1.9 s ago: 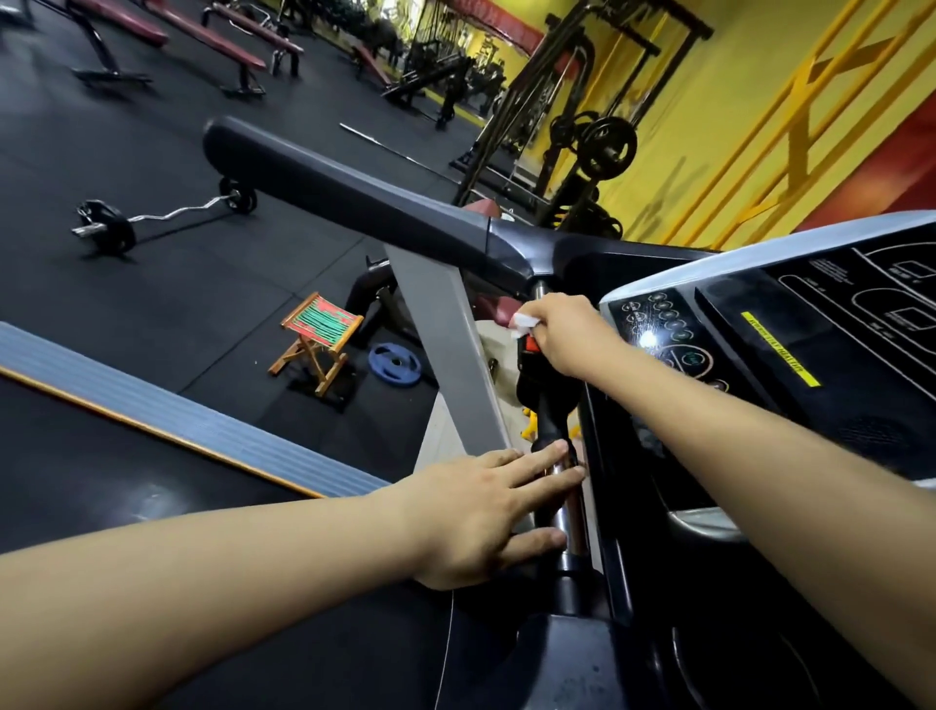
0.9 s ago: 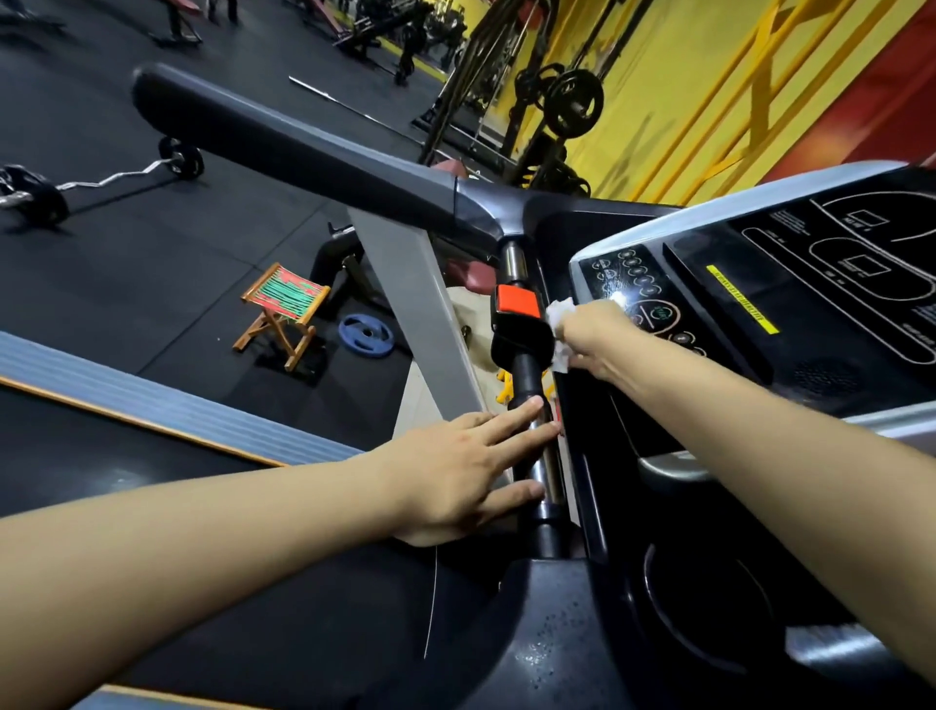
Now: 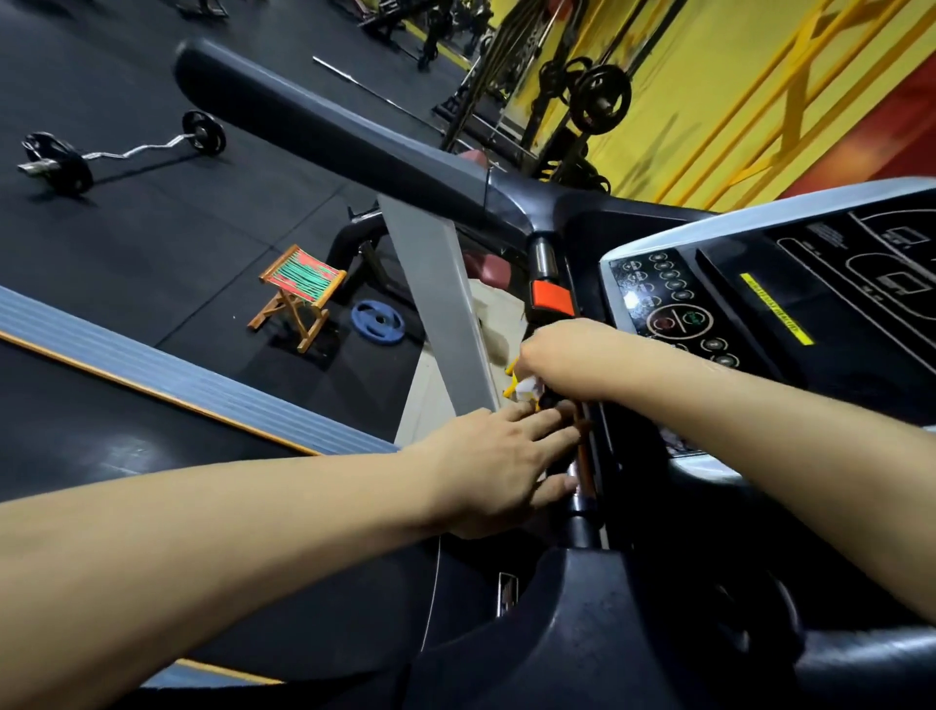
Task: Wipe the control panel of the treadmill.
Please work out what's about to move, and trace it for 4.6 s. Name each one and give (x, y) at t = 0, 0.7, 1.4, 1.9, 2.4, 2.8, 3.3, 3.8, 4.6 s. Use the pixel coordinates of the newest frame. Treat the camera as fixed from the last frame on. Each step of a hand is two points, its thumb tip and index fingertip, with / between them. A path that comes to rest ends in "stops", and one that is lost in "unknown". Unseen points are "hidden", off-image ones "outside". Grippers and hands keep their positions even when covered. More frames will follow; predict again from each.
white cleaning wipe: (528, 388) (578, 397) (561, 460) (586, 389) (581, 383) (593, 352) (613, 420) (640, 510) (554, 573)
left hand: (578, 475)/(578, 422) (515, 490)/(565, 426) (478, 427)/(530, 403) (489, 458)/(564, 419) (485, 463)/(569, 418) (493, 476)/(565, 416) (495, 482)/(564, 419) (488, 474)/(560, 420) (493, 467)/(558, 414)
right hand: (543, 369)/(534, 376) (585, 400)/(560, 404) (591, 476)/(551, 472) (578, 396)/(572, 419) (574, 401)/(572, 411) (612, 356)/(601, 354) (593, 402)/(594, 395) (656, 530)/(634, 521) (562, 569)/(522, 558)

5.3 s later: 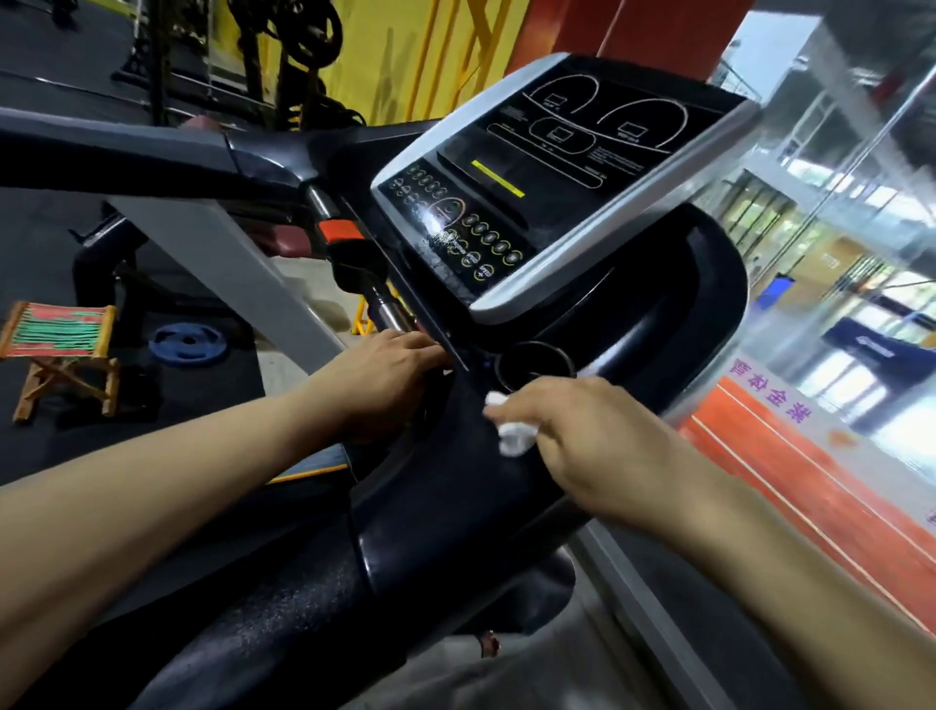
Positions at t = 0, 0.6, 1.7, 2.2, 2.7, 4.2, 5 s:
white cleaning wipe: (512, 430) (642, 371) (756, 307) (648, 334) (570, 353) (630, 362) (600, 296)
left hand: (422, 374)/(445, 365) (587, 389)/(580, 385) (724, 372)/(715, 304) (539, 409)/(515, 391) (521, 392)/(499, 386) (523, 376)/(499, 379) (491, 371)/(504, 380)
right hand: (536, 424)/(497, 428) (650, 402)/(631, 360) (771, 314)/(768, 283) unknown

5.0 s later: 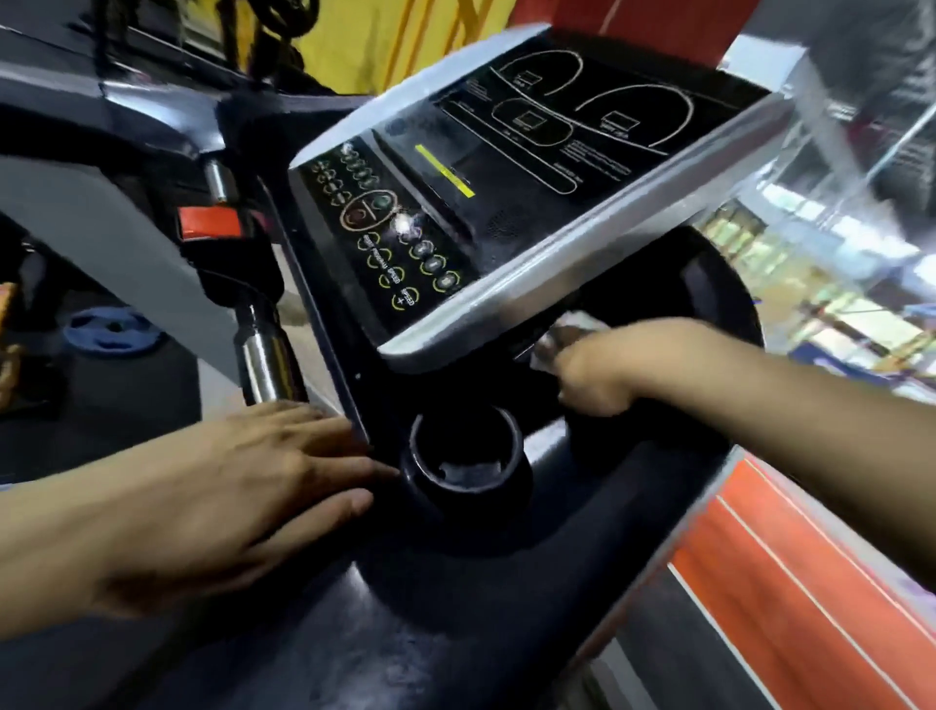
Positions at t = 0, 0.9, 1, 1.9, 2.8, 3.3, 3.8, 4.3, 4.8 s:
white cleaning wipe: (563, 337) (511, 514) (462, 529) (348, 398) (424, 387) (467, 381) (391, 411) (447, 395) (400, 459)
left hand: (370, 474)/(404, 472) (340, 463)/(395, 457) (341, 465)/(395, 455) (297, 393)/(320, 376) (297, 392)/(310, 394) stops
right hand: (578, 397)/(576, 389) (503, 509)/(529, 527) (462, 532)/(480, 559) (330, 378)/(335, 411) (462, 460)/(447, 458) (506, 400)/(464, 391) (400, 458)/(387, 469) (497, 404)/(447, 401) (437, 445)/(397, 437)

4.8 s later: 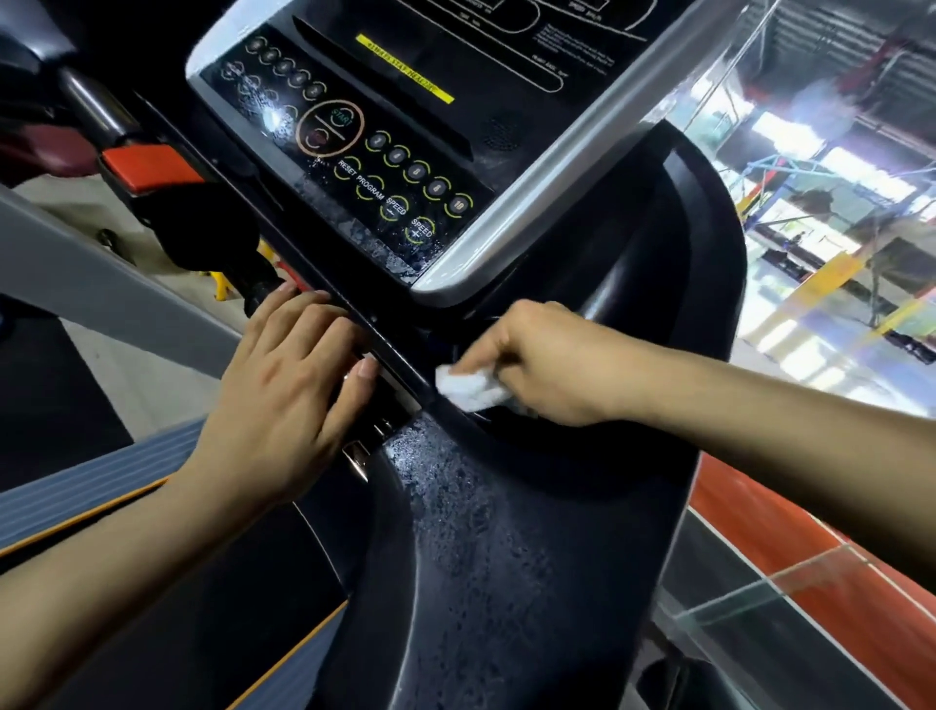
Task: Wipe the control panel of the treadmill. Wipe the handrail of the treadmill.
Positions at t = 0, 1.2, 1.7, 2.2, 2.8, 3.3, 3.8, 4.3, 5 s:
white cleaning wipe: (469, 388) (459, 449) (674, 449) (725, 367) (739, 279) (676, 193) (748, 26) outside outside
left hand: (368, 348)/(355, 349) (368, 350)/(346, 351) (621, 483)/(605, 434) (747, 489)/(731, 378) (747, 360)/(746, 287) (696, 217)/(669, 184) (721, 159)/(701, 129) (697, 118)/(733, 33) (694, 117)/(734, 36)
right hand: (504, 368)/(458, 369) (510, 462)/(467, 477) (698, 478)/(654, 468) (713, 418)/(733, 355) (728, 313)/(757, 265) (659, 213)/(692, 179) (728, 58)/(758, 16) outside outside

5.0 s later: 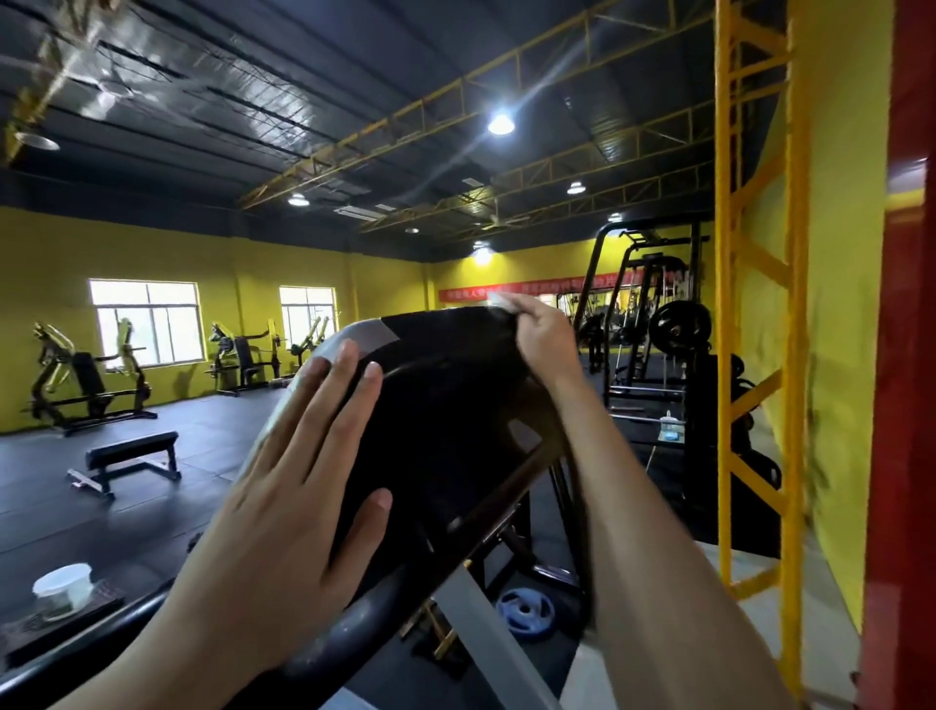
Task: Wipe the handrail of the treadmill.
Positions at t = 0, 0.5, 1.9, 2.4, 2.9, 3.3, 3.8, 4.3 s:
white cleaning wipe: (502, 302) (471, 315) (536, 386) (515, 415) (435, 469) (398, 454) (419, 484) (541, 404)
left hand: (386, 486)/(374, 374) (370, 483)/(371, 369) (359, 569)/(378, 531) (357, 564)/(372, 530) (355, 568)/(367, 542) (346, 559)/(359, 540) (334, 555)/(343, 551) (347, 553)/(348, 553)
right hand: (525, 324)/(500, 303) (484, 355)/(479, 310) (535, 388)/(526, 397) (524, 435)/(506, 410) (452, 510)/(414, 456) (391, 505)/(369, 465) (427, 535)/(388, 486) (537, 409)/(528, 409)

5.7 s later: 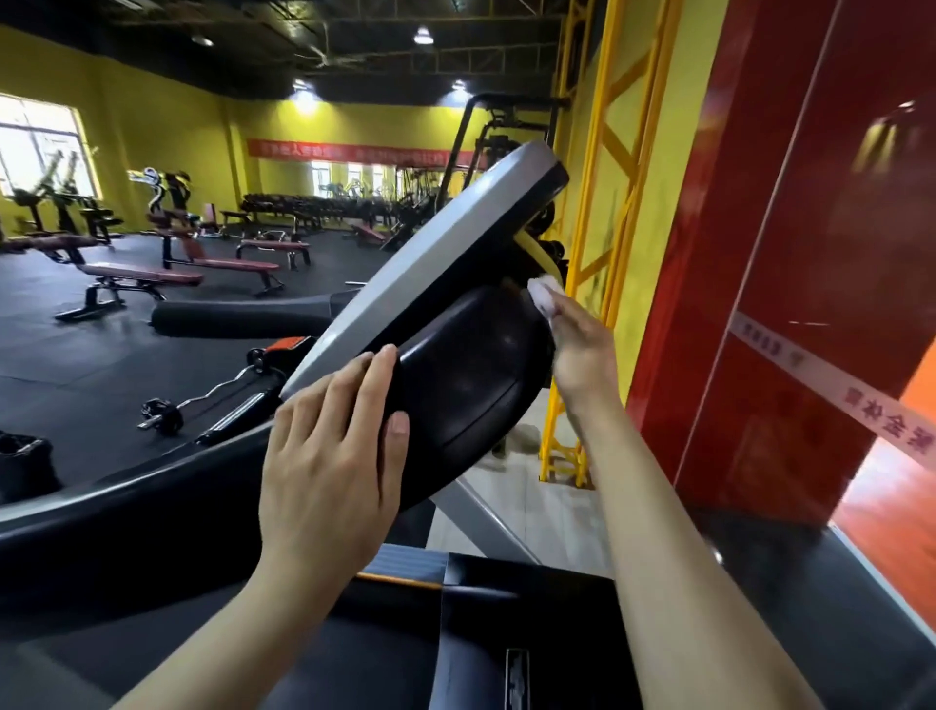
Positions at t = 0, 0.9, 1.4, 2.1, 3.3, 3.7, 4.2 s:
white cleaning wipe: (544, 296) (465, 303) (525, 353) (247, 486) (426, 431) (392, 418) (276, 414)
left hand: (392, 412)/(376, 353) (258, 462)/(255, 424) (249, 468)/(251, 427) (131, 523)/(183, 448) (97, 540)/(135, 467) (90, 542)/(140, 465) (10, 573)/(72, 475)
right hand: (543, 304)/(523, 289) (462, 328)/(437, 316) (514, 398)/(522, 351) (228, 546)/(215, 480) (402, 491)/(421, 433) (373, 478)/(381, 418) (262, 468)/(270, 419)

